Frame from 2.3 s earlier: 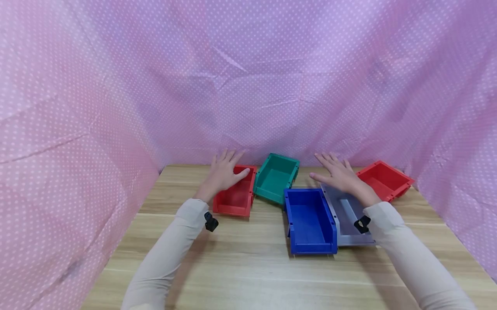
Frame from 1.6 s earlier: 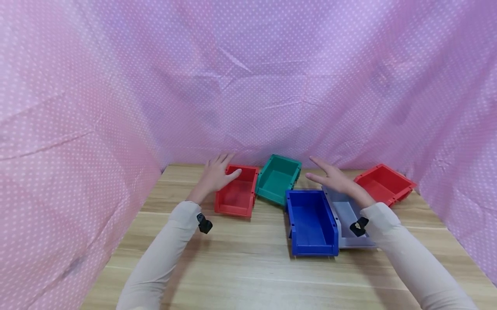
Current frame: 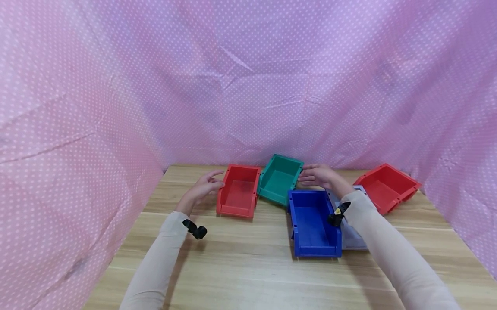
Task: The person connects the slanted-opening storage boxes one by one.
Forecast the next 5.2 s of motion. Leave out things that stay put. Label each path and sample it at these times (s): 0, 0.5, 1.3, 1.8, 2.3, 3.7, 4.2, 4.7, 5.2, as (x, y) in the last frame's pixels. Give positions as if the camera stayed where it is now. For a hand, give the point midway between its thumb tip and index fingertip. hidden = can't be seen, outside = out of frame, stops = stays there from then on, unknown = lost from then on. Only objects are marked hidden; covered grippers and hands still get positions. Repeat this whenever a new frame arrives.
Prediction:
red storage box: (239, 191) (239, 191) (238, 190) (234, 190) (231, 190) (223, 188) stops
green storage box: (280, 180) (280, 179) (279, 179) (277, 173) (280, 163) (262, 178) (262, 182) stops
left hand: (220, 178) (222, 179) (221, 178) (217, 179) (214, 180) (206, 177) stops
right hand: (302, 171) (298, 171) (295, 171) (294, 165) (299, 157) (280, 168) (280, 172) stops

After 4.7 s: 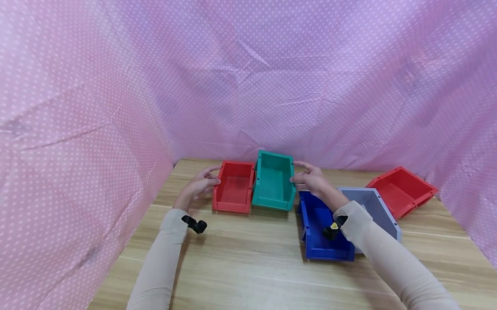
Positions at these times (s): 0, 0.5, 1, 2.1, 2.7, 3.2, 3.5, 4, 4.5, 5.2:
right hand: (292, 171) (292, 172) (291, 172) (288, 169) (288, 169) (291, 169) (286, 163) (262, 168) (253, 174) (252, 176)

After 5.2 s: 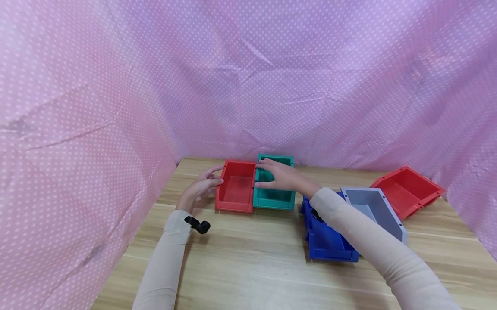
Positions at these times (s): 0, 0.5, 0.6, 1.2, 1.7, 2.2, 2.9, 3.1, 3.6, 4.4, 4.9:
right hand: (254, 176) (254, 178) (254, 179) (254, 181) (254, 182) (254, 182) (252, 183) (252, 183) (253, 184) (273, 175) (319, 181)

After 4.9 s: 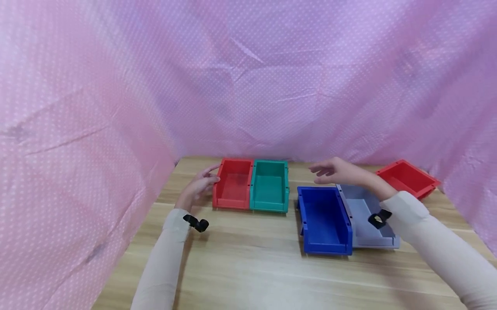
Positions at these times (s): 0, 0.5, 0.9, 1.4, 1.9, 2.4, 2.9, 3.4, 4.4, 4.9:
blue storage box: (324, 220) (324, 220) (324, 220) (324, 220) (324, 220) (324, 219) (319, 219) (320, 219) (320, 217) (322, 204)
right hand: (312, 177) (337, 197) (338, 203) (335, 205) (338, 208) (336, 211) (330, 204) (330, 202) (332, 197) (338, 187)

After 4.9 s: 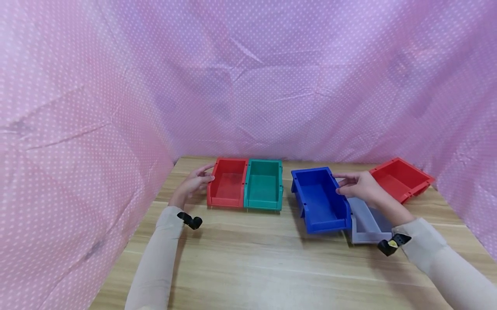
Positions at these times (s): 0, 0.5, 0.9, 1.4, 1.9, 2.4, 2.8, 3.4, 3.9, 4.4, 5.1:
blue storage box: (321, 201) (318, 182) (313, 177) (308, 177) (305, 177) (307, 176) (307, 176) (304, 179) stops
right hand: (336, 184) (335, 168) (329, 164) (324, 165) (323, 163) (323, 163) (323, 163) (321, 165) stops

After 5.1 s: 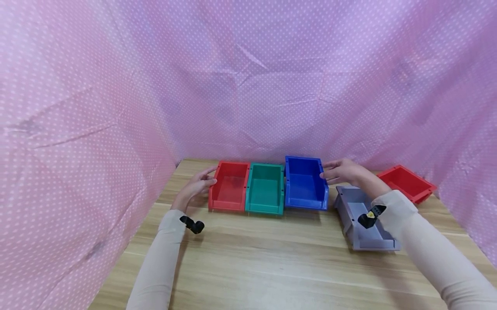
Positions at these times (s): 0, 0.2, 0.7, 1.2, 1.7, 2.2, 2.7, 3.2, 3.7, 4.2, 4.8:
right hand: (321, 171) (321, 168) (295, 168) (286, 175) stops

